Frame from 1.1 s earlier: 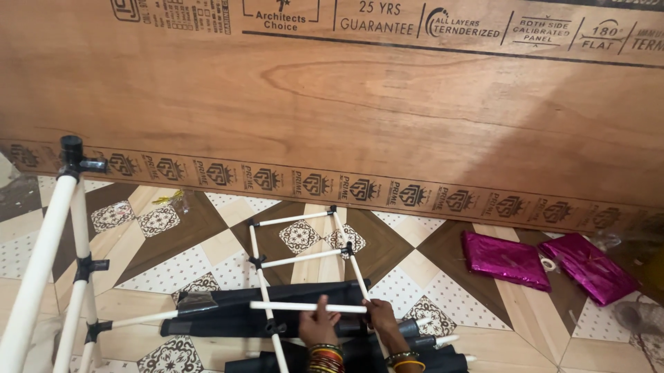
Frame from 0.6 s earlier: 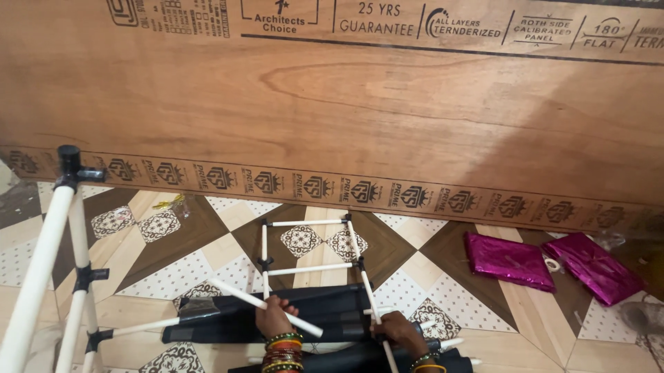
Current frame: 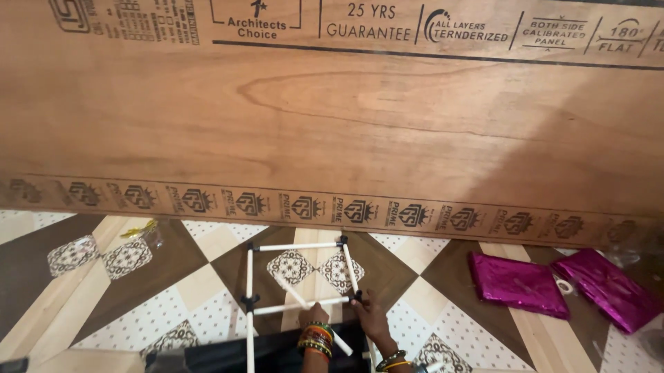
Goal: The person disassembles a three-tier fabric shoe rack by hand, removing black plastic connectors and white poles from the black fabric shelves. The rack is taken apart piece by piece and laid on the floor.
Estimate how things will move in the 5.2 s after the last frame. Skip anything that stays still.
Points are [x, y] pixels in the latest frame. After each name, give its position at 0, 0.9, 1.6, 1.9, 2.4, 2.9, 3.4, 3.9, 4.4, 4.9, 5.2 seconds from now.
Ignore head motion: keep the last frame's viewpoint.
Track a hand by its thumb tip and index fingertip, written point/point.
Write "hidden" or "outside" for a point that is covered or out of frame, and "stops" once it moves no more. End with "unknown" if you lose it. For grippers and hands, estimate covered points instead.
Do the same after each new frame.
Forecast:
white pole rack frame with black connectors: [250, 303] [259, 279] [256, 278] [256, 279] [263, 285] [266, 285] [257, 298] [256, 335] stops
short white pole: [313, 314] [325, 301] [322, 313] [324, 308] [325, 302] [320, 313] [317, 302] [276, 306] [288, 317] [247, 367] [296, 341]
short white pole: [301, 305] [311, 294] [313, 305] [315, 301] [325, 291] [309, 307] [309, 291] [286, 306] [293, 321] [266, 359] [297, 346]
short white pole: [350, 268] [366, 257] [364, 261] [367, 259] [372, 273] [364, 275] [371, 265] [343, 262] [326, 274] [324, 261] [309, 268]
white pole with black connector: [368, 337] [373, 330] [374, 333] [375, 335] [387, 342] [374, 345] [373, 348] [361, 367] outside outside outside
left hand: [320, 286]/[321, 288] [328, 283]/[329, 284] [328, 292]/[335, 299] [328, 290]/[333, 295] [349, 296]/[344, 281] [332, 300]/[331, 300] [335, 288]/[335, 288] [297, 283]/[319, 306] [330, 302]/[340, 323] [290, 319]/[313, 341] [343, 327]/[351, 337]
right hand: [341, 284]/[362, 269] [361, 268]/[362, 277] [357, 279]/[362, 276] [361, 278]/[366, 276] [373, 282]/[363, 296] [360, 282]/[358, 298] [366, 285]/[359, 300] [352, 298]/[344, 314] [352, 310]/[345, 337] [344, 311]/[336, 316] [346, 318]/[331, 333]

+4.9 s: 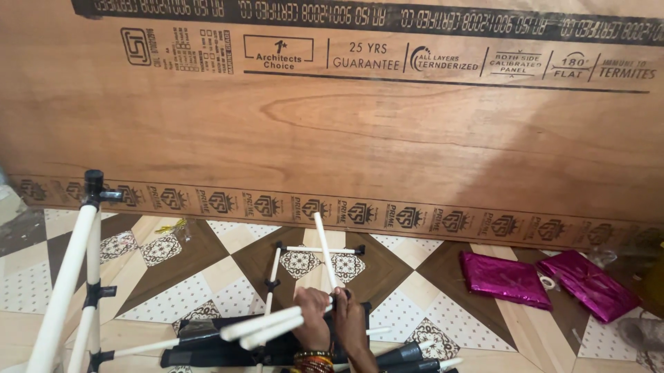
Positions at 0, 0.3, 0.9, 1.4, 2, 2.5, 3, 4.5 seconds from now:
short white pole: [265, 322] [302, 308] [249, 314] [333, 301] [330, 305] [337, 322] [352, 345] [290, 311]
short white pole: [278, 331] [303, 323] [258, 322] [335, 310] [331, 314] [340, 329] [354, 352] [293, 319]
short white pole: [326, 251] [313, 257] [356, 261] [346, 231] [348, 225] [386, 242] [393, 258] [312, 315]
white pole with black connector: [348, 347] [352, 355] [369, 343] [347, 317] [349, 316] [370, 329] [368, 342] [370, 371]
left hand: [298, 287]/[315, 306] [339, 298]/[346, 307] [269, 293]/[282, 312] [354, 318]/[357, 326] [352, 316]/[356, 320] [345, 351]/[345, 370] outside [304, 306]/[310, 299]
right hand: [341, 290]/[335, 297] [344, 299]/[331, 310] [365, 287]/[354, 300] [357, 266]/[336, 269] [356, 261]/[339, 263] [388, 274]/[372, 278] [390, 286]/[375, 290] [342, 343]/[330, 351]

